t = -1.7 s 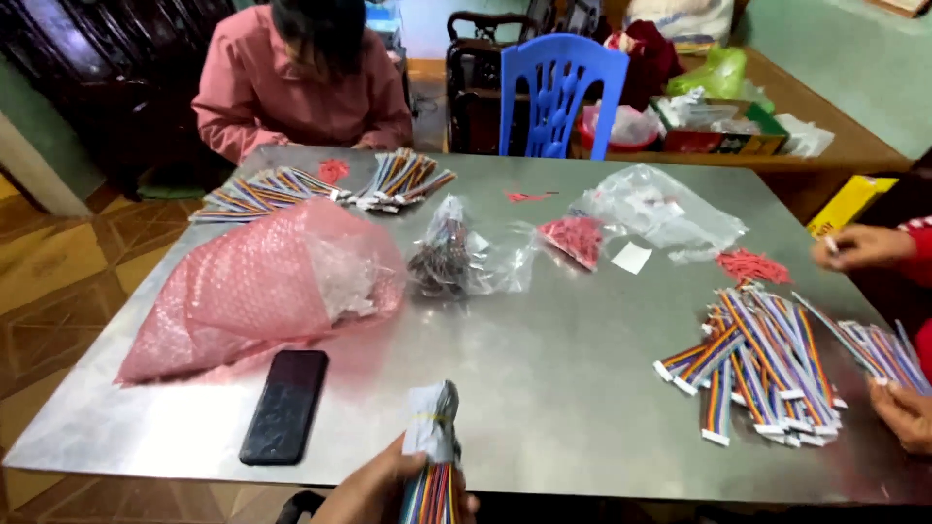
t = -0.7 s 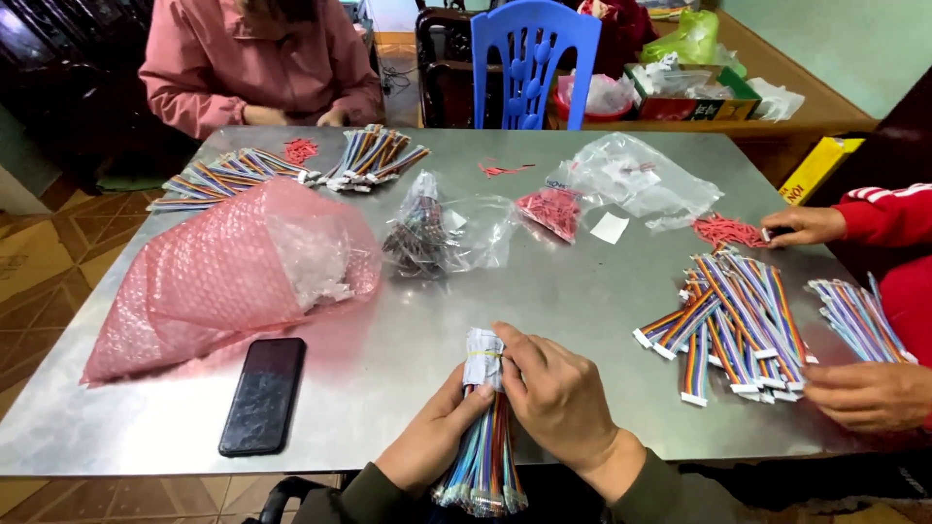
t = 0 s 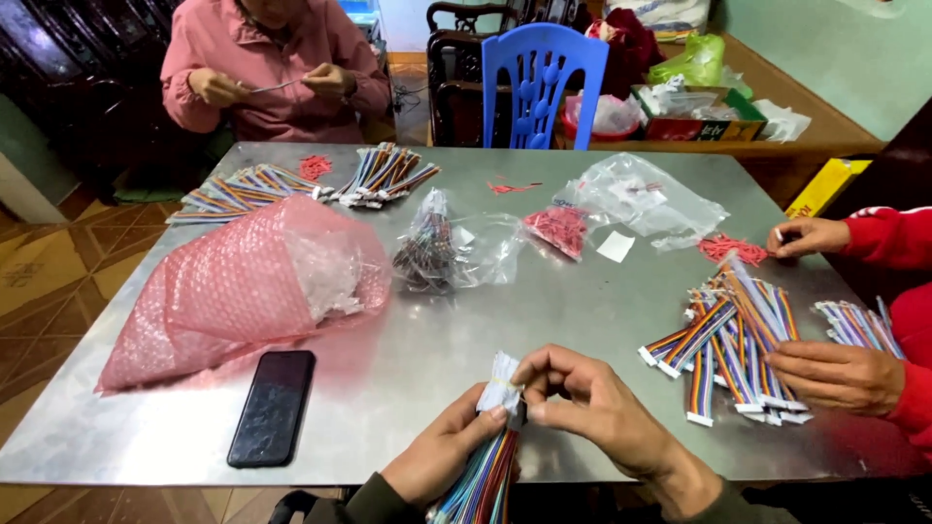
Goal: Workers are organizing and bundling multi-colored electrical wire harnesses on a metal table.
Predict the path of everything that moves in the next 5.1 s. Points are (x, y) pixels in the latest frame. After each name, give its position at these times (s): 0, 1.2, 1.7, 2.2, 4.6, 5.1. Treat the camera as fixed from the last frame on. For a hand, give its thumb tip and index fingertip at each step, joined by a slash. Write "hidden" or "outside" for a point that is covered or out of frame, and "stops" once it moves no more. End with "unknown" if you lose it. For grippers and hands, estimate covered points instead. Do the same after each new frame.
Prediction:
bundle of multicolored wires: (482, 469) (471, 487) (465, 460) (461, 437) (450, 349) (450, 349)
white paper wrapper: (502, 386) (493, 444) (514, 421) (549, 327) (520, 317) (520, 317)
left hand: (502, 410)/(520, 398) (504, 507)/(526, 435) unknown
right hand: (530, 410)/(515, 392) (549, 437)/(542, 391) (535, 395)/(541, 418) (609, 320)/(597, 334) unknown

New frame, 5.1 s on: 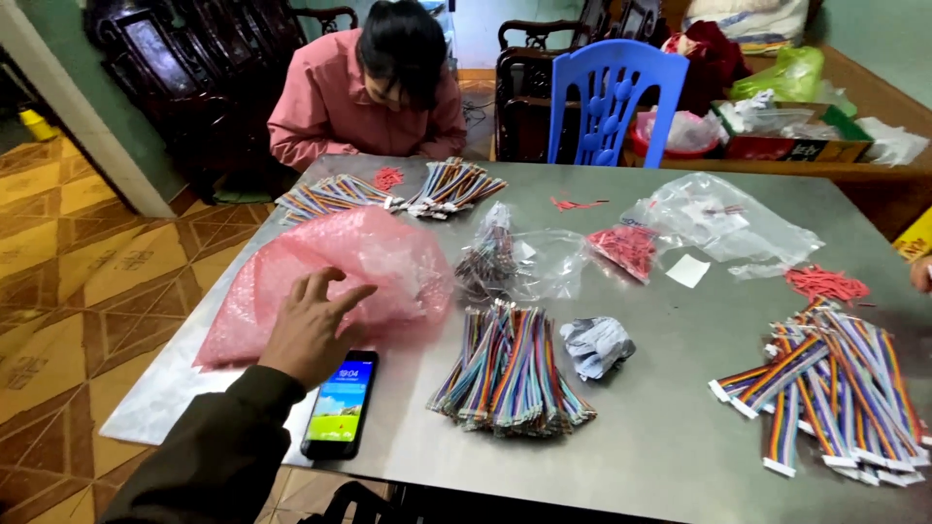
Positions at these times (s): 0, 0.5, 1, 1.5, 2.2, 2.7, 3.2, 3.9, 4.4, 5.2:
bundle of multicolored wires: (510, 371) (510, 371) (516, 374) (519, 367) (513, 358) (529, 365) stops
white paper wrapper: (597, 346) (597, 346) (597, 346) (597, 346) (557, 326) (601, 316) stops
pink bubble-wrap bag: (335, 284) (335, 284) (335, 284) (335, 284) (335, 284) (329, 299) (357, 279) (348, 273) (327, 277) (346, 280)
clear bag of dark parts: (504, 258) (504, 258) (484, 258) (487, 231) (497, 234) stops
left hand: (360, 327)/(372, 289) (517, 439)/(472, 333) (517, 441)/(502, 375) (513, 432)/(490, 363) (462, 392)/(436, 341) (392, 316)/(349, 282) (387, 265)/(379, 217) (338, 291)/(339, 252) (347, 275)/(309, 261) (368, 291)/(340, 272)

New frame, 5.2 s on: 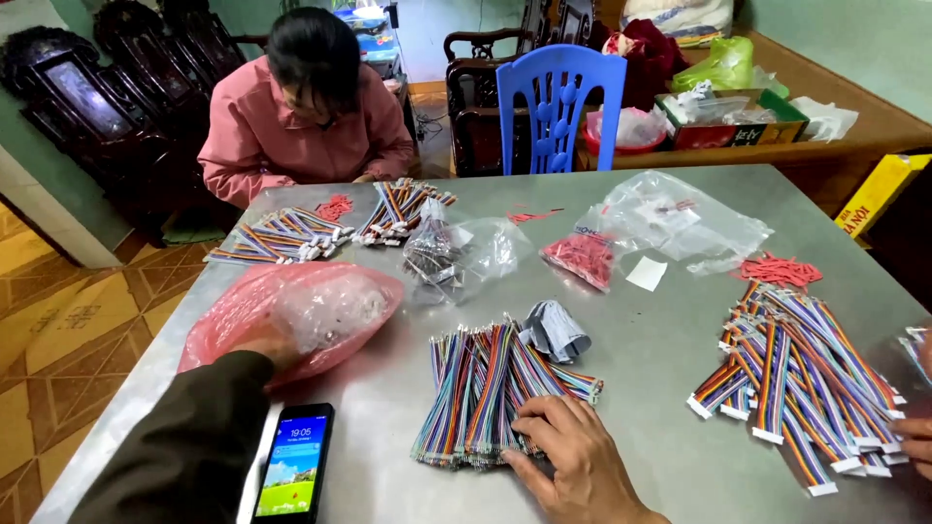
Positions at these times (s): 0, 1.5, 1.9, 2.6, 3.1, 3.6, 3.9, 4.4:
bundle of multicolored wires: (485, 393) (485, 393) (485, 393) (485, 393) (485, 393) (497, 386) (506, 362) (493, 331)
left hand: (319, 330)/(289, 312) (303, 300)/(305, 285) (326, 298)/(329, 299) (405, 421)/(401, 404) (409, 377)/(406, 364) (509, 493)/(479, 377) (528, 431)/(500, 353) (446, 420)/(412, 356)
right hand: (507, 450)/(516, 428) (507, 452)/(518, 431) (505, 456)/(517, 433) (506, 455)/(515, 430) (507, 455)/(516, 431) (532, 428)/(556, 376) (551, 395)/(567, 356) (566, 361)/(561, 345)

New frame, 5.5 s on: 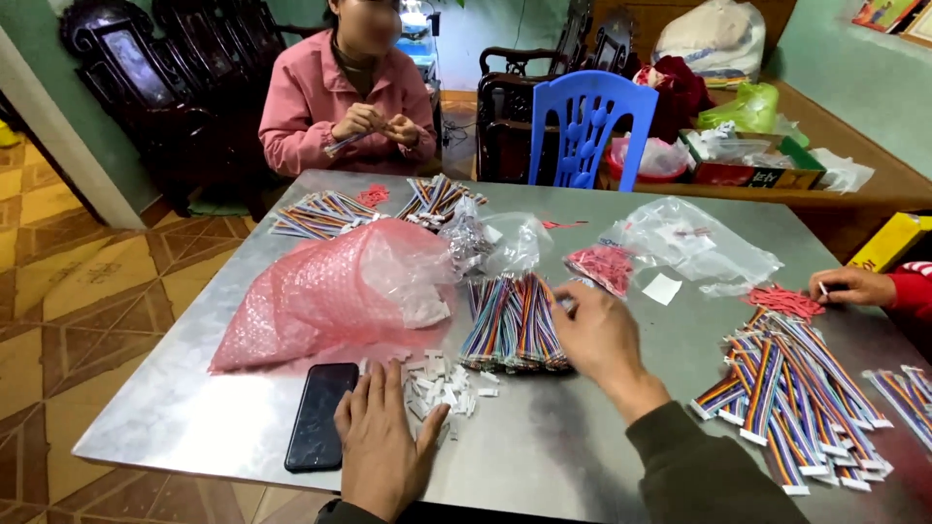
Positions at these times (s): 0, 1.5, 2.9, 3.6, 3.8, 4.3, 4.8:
small gray-white piece: hidden (522, 339) (250, 389) stops
rainbow ribbon cable: hidden (617, 393) (602, 410) (589, 418) (592, 420) (554, 416) (558, 432)
left hand: (442, 404)/(395, 361) (521, 352)/(522, 326) (500, 466)/(504, 449) (560, 481)/(541, 456) (567, 492)/(549, 475) (550, 471)/(544, 483) (546, 469)/(544, 483)
right hand: (558, 308)/(551, 301) (635, 453)/(630, 441) (571, 448)/(570, 453) (560, 454)/(569, 469) (556, 457)/(567, 472) (550, 465)/(553, 470) (557, 466)/(556, 472)

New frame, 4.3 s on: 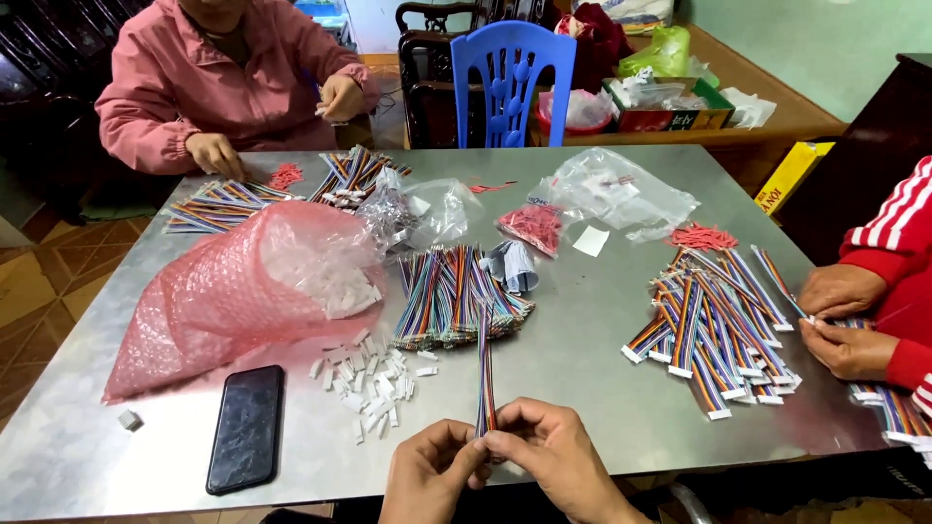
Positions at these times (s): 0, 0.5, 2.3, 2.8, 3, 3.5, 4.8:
rainbow ribbon cable: (486, 386) (492, 400) (499, 482) (507, 511) (509, 495) (546, 473) (513, 448)
right hand: (484, 436)/(488, 440) (492, 435)/(492, 440) (487, 454)/(515, 464) (480, 483)/(507, 490) (481, 461)/(501, 477) (502, 438)/(525, 448) (494, 455)/(511, 472)

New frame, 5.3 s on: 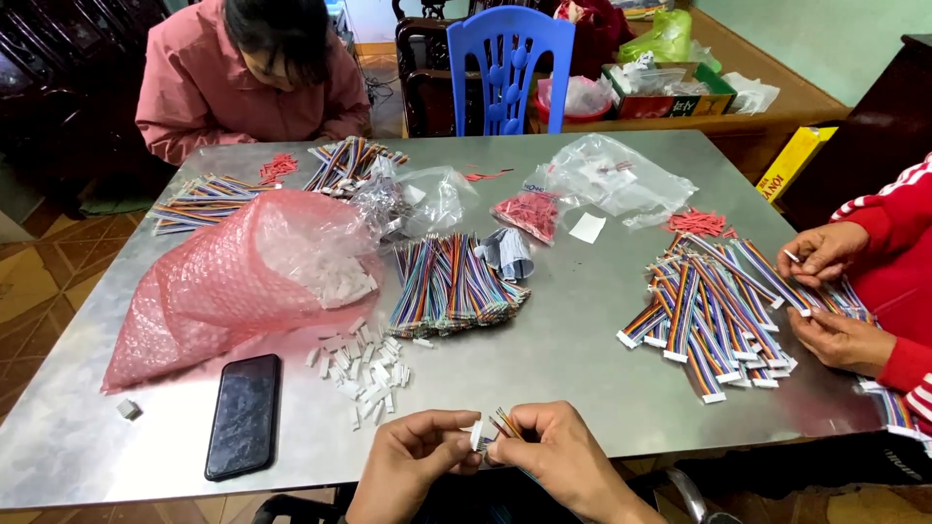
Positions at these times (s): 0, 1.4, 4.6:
rainbow ribbon cable: (510, 432) (493, 435) (509, 468)
white plastic connector: (476, 435) (473, 429) (493, 409)
left hand: (471, 442)/(478, 418) (470, 432)/(477, 417) (456, 494)/(453, 440)
right hand: (491, 448)/(522, 460) (484, 444)/(494, 457) (494, 434)/(502, 442)

